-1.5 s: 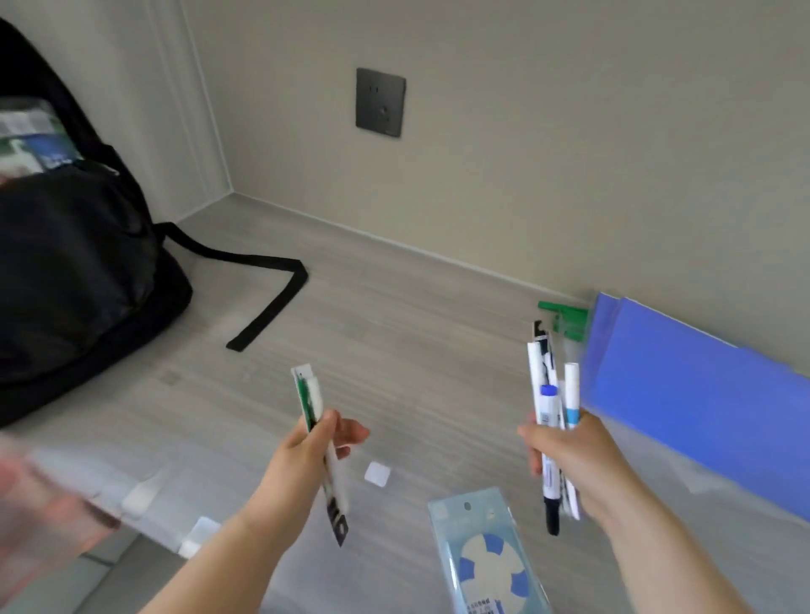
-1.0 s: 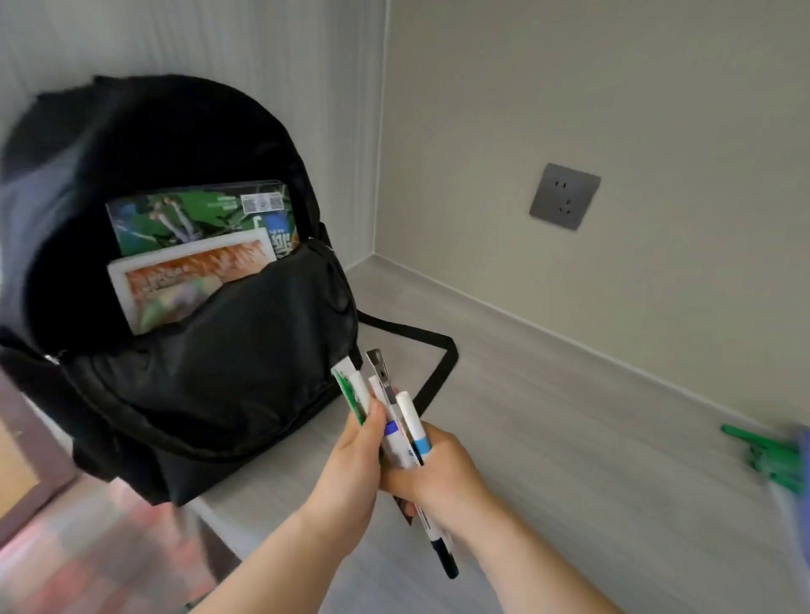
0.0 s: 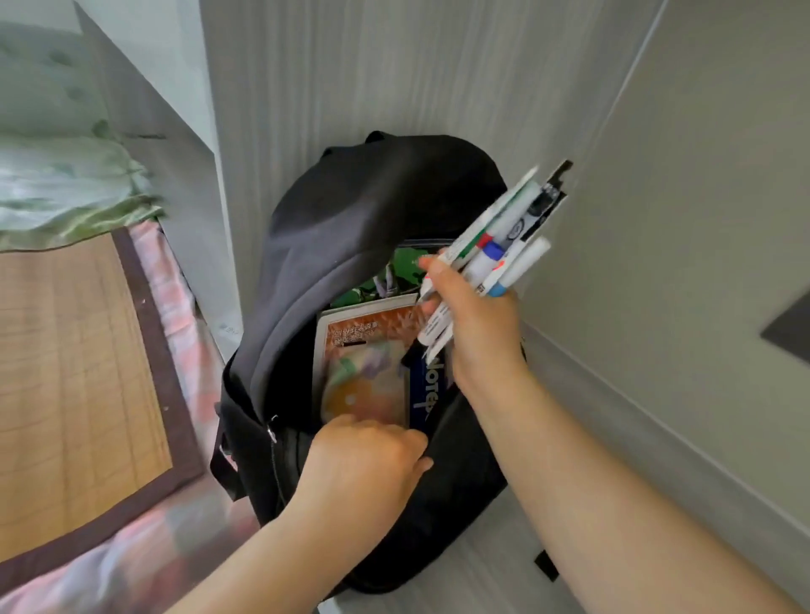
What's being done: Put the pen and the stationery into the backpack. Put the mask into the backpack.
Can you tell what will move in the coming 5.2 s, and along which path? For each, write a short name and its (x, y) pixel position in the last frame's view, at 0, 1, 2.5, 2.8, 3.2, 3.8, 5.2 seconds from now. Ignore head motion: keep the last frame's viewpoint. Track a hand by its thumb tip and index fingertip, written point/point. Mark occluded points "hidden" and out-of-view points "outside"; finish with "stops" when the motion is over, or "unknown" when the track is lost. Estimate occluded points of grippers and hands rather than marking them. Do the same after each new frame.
black Nike backpack: (373, 354) (376, 360) (604, 577) (604, 577) (604, 577) (604, 577) (381, 352)
bunch of pens and markers: (491, 266) (412, 404) hidden hidden hidden hidden hidden
light blue mask packet: hidden hidden outside outside outside outside (407, 367)
left hand: (420, 512)/(391, 492) (397, 459)/(387, 475) outside outside outside (526, 576)/(516, 540) (282, 248)/(309, 191)
right hand: (417, 265)/(428, 263) (410, 367)/(390, 366) outside outside outside outside/(743, 597) (371, 283)/(348, 281)

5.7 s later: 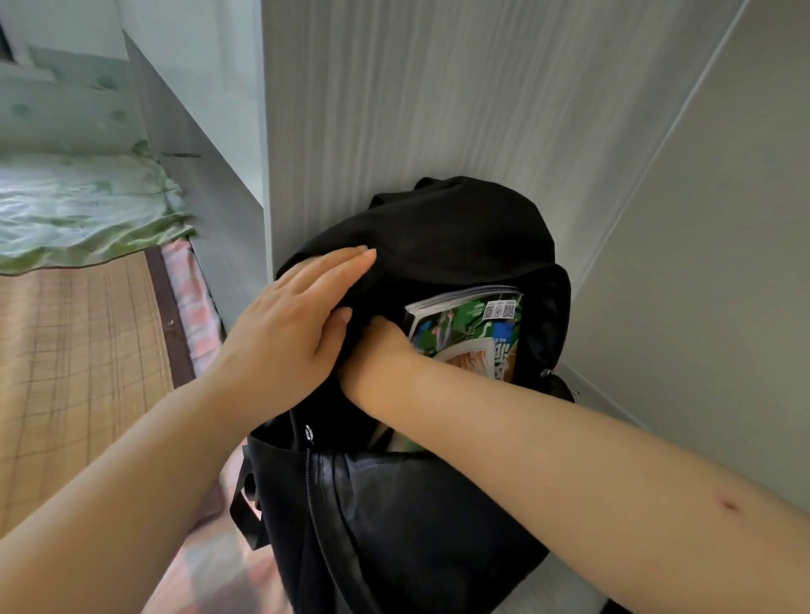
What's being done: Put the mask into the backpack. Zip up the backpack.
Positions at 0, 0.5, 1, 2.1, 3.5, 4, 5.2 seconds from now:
black Nike backpack: (411, 405) (413, 400) (406, 407) (399, 423) (401, 422) (441, 408) (435, 421)
green-covered magazines: (466, 323) (469, 313) (400, 375) hidden (483, 365) (483, 365) hidden
orange and white book: (468, 360) (418, 411) (447, 394) (401, 383) (395, 378) stops
left hand: (344, 308)/(368, 247) (349, 316)/(373, 255) (368, 351)/(365, 304) (332, 369)/(353, 357) (276, 366)/(252, 401) (266, 349)/(263, 407) (286, 489)/(287, 430)
right hand: (334, 361)/(320, 325) (390, 350)/(372, 348) (446, 372)/(433, 358) (391, 361)/(378, 361) (526, 339)/(522, 344) (598, 306)/(603, 310) (252, 440)/(273, 454)

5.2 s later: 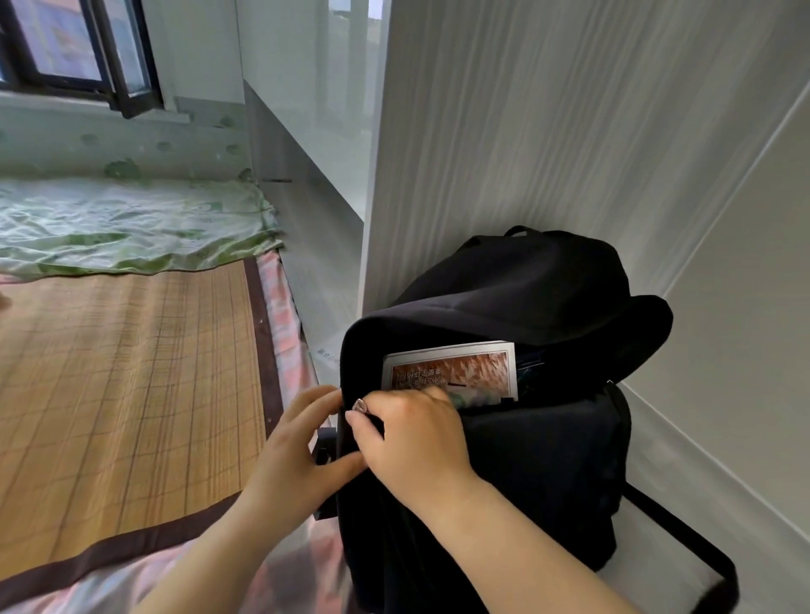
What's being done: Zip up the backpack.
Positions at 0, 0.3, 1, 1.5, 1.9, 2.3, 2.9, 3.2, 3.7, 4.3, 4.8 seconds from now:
black Nike backpack: (494, 418) (495, 417) (486, 433) (496, 399) (514, 399) (520, 397) (497, 385) (502, 384) (487, 385) (496, 367) (531, 368)
left hand: (361, 455)/(368, 402) (363, 438)/(351, 428) (466, 327)/(448, 299) (447, 303)/(428, 309) (554, 285)/(515, 223) (599, 280)/(613, 270) (564, 280)/(638, 287) (673, 283)/(667, 291) (595, 334)/(621, 331) (576, 201)/(548, 201) (682, 246)/(667, 234)
right hand: (343, 405)/(355, 421) (363, 391)/(366, 409) (482, 255)/(481, 277) (593, 210)/(588, 233) (633, 258)/(639, 266) (690, 390)/(688, 388) (581, 408)/(581, 415) (590, 377)/(580, 376) (582, 382)/(587, 380) (653, 388)/(659, 375) (689, 326)/(696, 304)

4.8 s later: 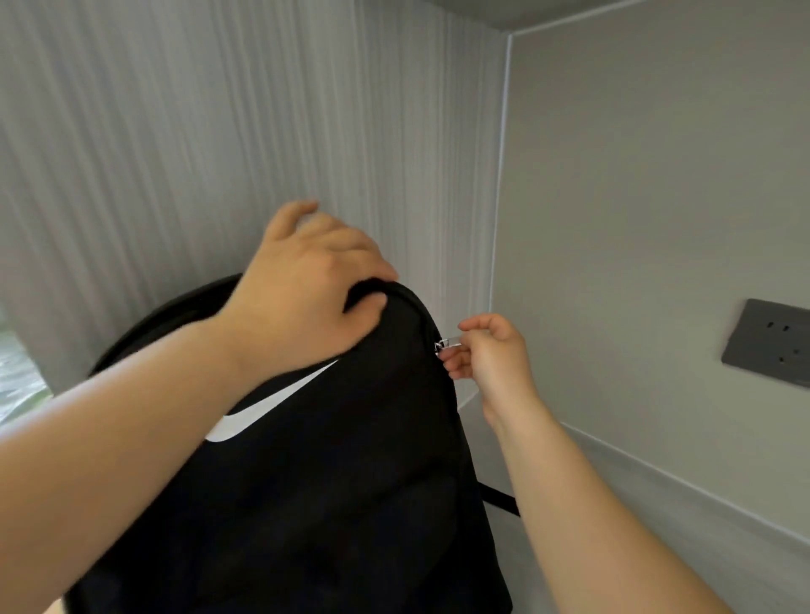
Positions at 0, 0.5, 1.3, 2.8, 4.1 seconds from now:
black Nike backpack: (304, 468) (294, 452) (295, 455) (242, 497) (276, 505)
left hand: (378, 297)/(381, 281) (417, 300)/(414, 304) (219, 225)/(231, 252) (184, 345)/(196, 304) (172, 336)/(178, 328)
right hand: (467, 346)/(457, 328) (431, 315)/(448, 285) (407, 346)/(419, 378) (304, 323)/(282, 316) (396, 343)/(423, 320)

